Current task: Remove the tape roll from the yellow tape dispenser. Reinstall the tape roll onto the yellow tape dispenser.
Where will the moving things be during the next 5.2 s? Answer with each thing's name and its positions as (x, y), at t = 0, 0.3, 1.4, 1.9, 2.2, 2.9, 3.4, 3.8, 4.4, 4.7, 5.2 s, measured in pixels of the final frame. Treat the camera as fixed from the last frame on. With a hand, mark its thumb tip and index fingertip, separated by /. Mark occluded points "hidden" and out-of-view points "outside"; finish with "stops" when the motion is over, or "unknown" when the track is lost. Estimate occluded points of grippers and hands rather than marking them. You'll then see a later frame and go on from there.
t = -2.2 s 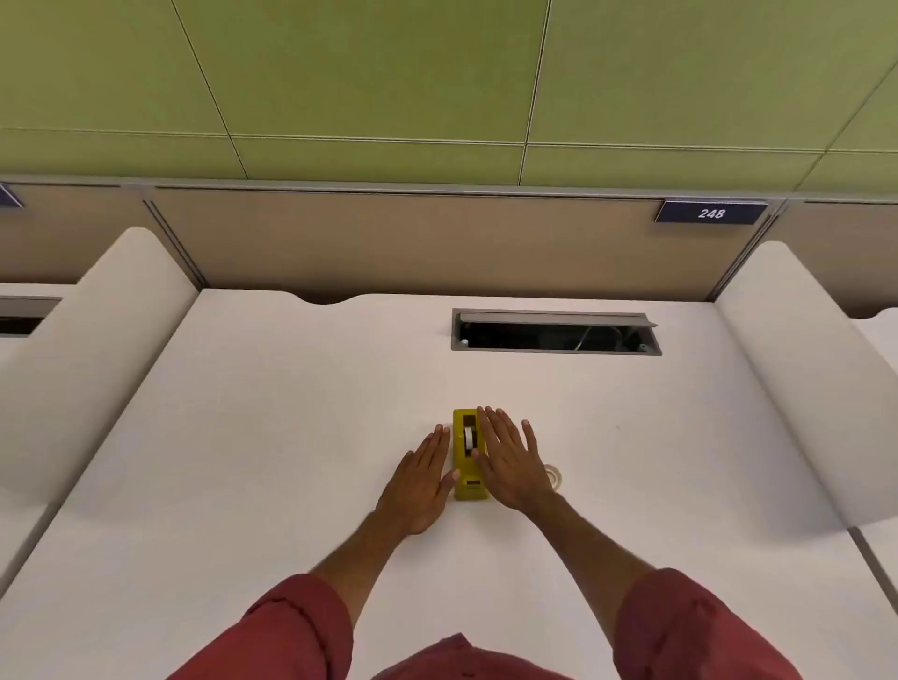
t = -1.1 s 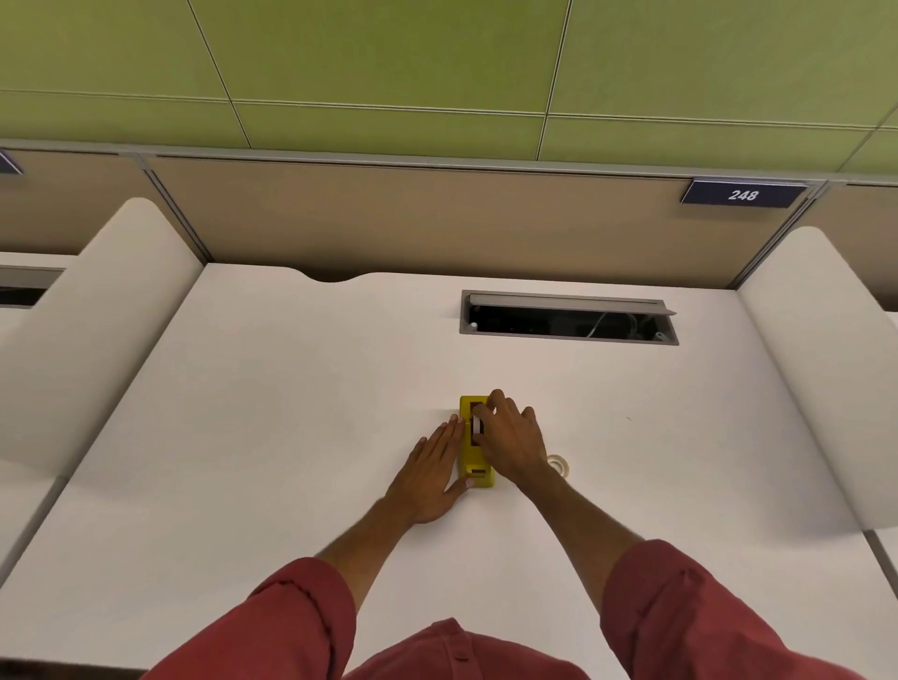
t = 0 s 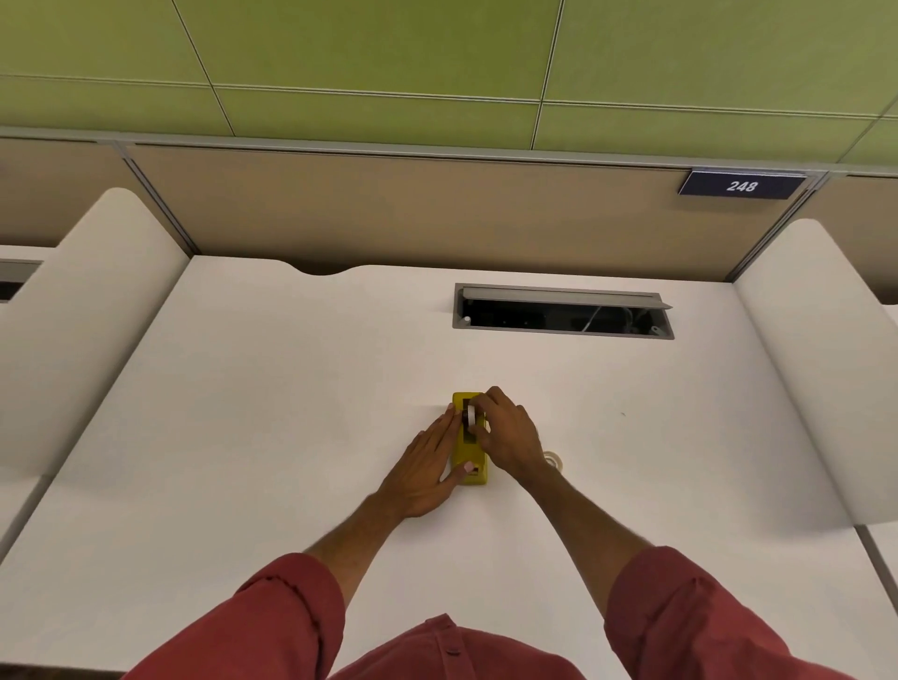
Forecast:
white empty tape core ring: (471, 415) (471, 411) (470, 417) (467, 415) (459, 410) (387, 431) (388, 437) stops
black plastic tape spindle: hidden hidden (467, 417) (465, 415) (469, 420) (467, 421) (477, 421) (475, 421) (494, 422) stops
left hand: (469, 459)/(457, 410) (468, 456)/(457, 408) (465, 430)/(465, 413) (459, 424)/(461, 409) (454, 422)/(451, 396) (386, 444)/(384, 421) (389, 452)/(386, 429) (428, 428)/(426, 401) (492, 429)/(497, 413) stops
right hand: (479, 421)/(476, 406) (476, 417)/(473, 402) (481, 426)/(472, 414) (479, 429)/(469, 414) (478, 430)/(468, 415) (480, 437)/(473, 421) (490, 437)/(482, 421) (482, 434)/(480, 417) (502, 427)/(500, 421) (554, 435)/(548, 428) (548, 480)/(552, 451)

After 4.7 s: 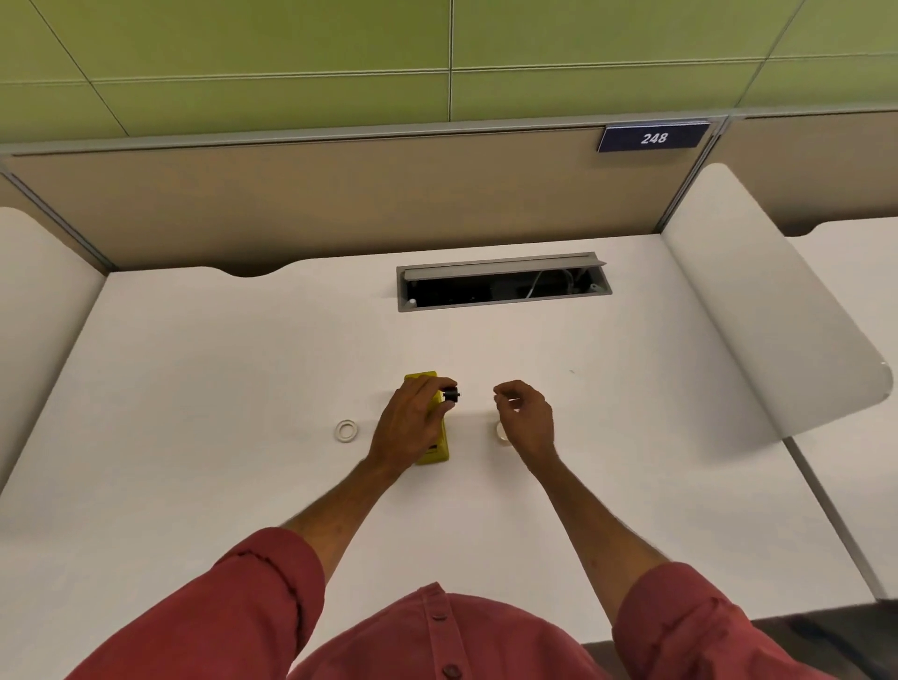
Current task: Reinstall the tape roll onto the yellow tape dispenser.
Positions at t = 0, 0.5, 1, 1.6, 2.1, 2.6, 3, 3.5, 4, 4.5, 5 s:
black plastic tape spindle: (450, 394) (450, 394) (441, 390) (428, 382) (432, 380) (435, 389) (430, 392) (423, 395) stops
clear tape roll: (502, 432) (505, 430) (492, 411) (447, 391) (445, 393) (442, 392) (436, 392) (427, 394) stops
left hand: (448, 401)/(450, 385) (449, 401)/(451, 386) (441, 398)/(444, 379) (416, 391)/(428, 369) (424, 386)/(428, 367) (428, 395)/(436, 379) (424, 400)/(431, 381) (417, 403)/(415, 393) (415, 405)/(410, 388) (413, 401)/(408, 384) (415, 400)/(407, 382)
right hand: (505, 400)/(499, 395) (506, 444)/(507, 417) (487, 419)/(494, 399) (445, 404)/(452, 382) (442, 402)/(451, 383) (439, 405)/(448, 382) (433, 406)/(440, 383) (432, 408)/(429, 384) (429, 412)/(426, 387) (425, 406)/(425, 381) (425, 403)/(423, 379)

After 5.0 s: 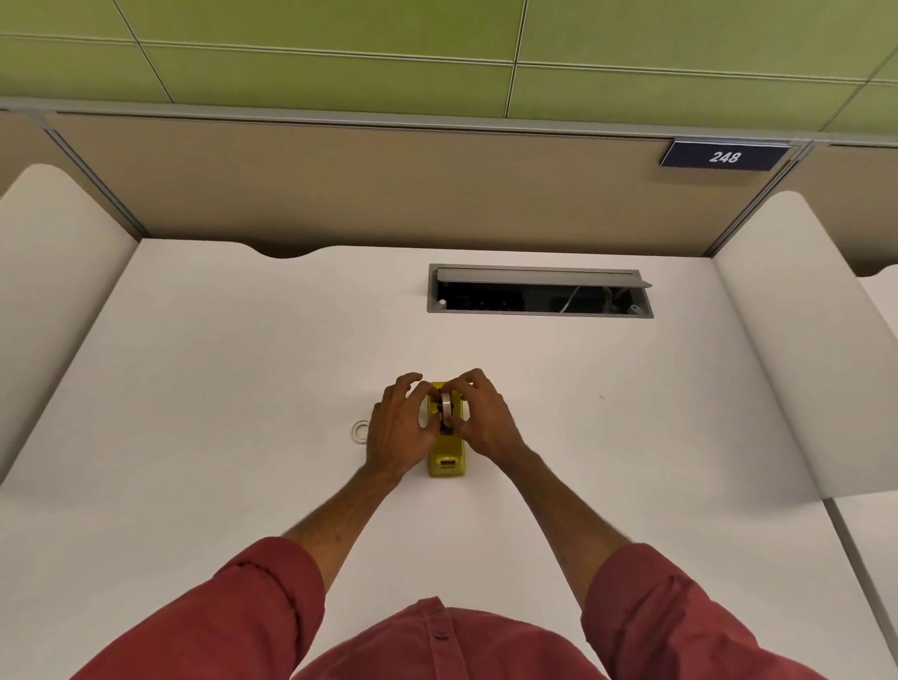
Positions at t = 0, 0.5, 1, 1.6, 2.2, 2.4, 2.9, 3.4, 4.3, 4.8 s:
right hand: (448, 418)/(449, 391) (446, 424)/(450, 394) (444, 425)/(448, 393) (452, 406)/(448, 398) (452, 401)/(450, 399) stops

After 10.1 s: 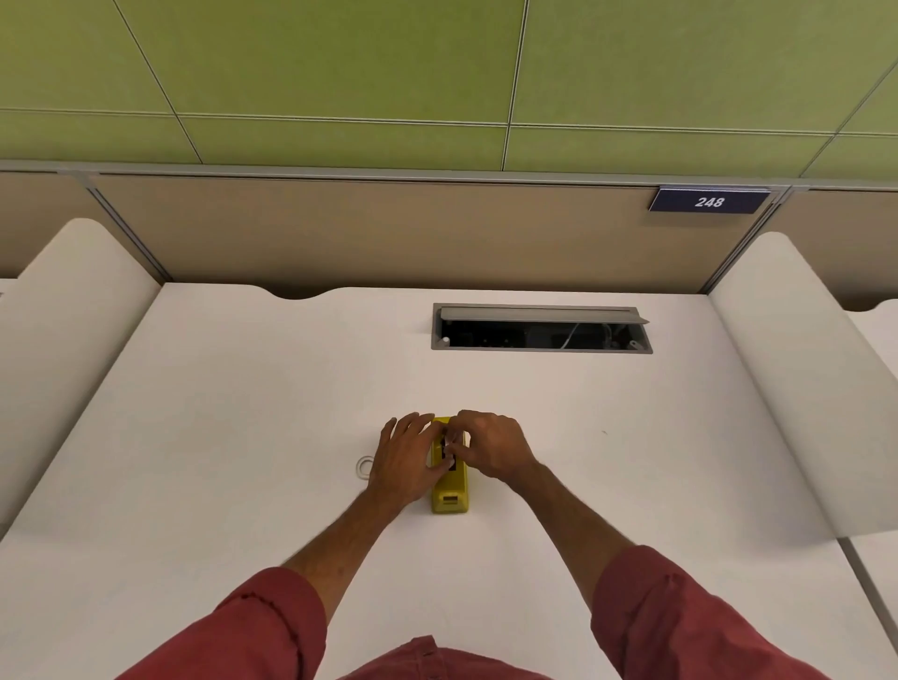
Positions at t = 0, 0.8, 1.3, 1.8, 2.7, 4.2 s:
left hand: (453, 451)/(444, 424) (451, 452)/(443, 422) (449, 451)/(440, 417) (453, 450)/(443, 417) (420, 457)/(440, 424) (422, 493)/(430, 431)
right hand: (451, 439)/(454, 433) (456, 438)/(451, 438) (452, 436)/(454, 429) (460, 439)/(457, 431) (448, 435)/(447, 470) (447, 464)/(446, 464)

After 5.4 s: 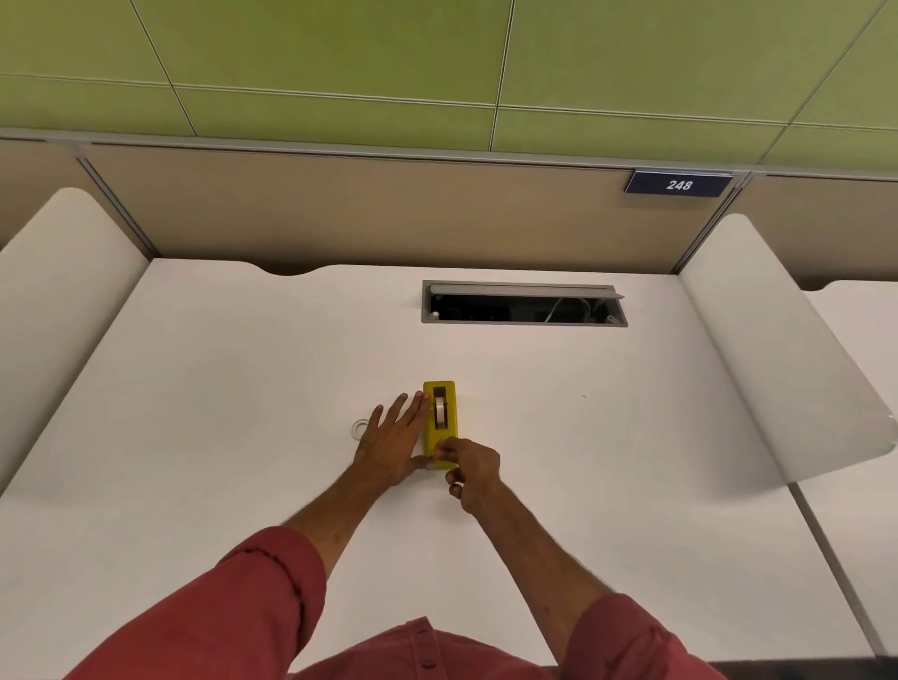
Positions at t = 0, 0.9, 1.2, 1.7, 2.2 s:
left hand: (434, 457)/(425, 395) (431, 459)/(424, 399) (430, 460)/(423, 398) (415, 459)/(424, 396) (410, 448)/(424, 393)
right hand: (442, 449)/(439, 453) (448, 479)/(441, 484) (449, 480)/(442, 485) (452, 462)/(446, 474) (459, 470)/(458, 476)

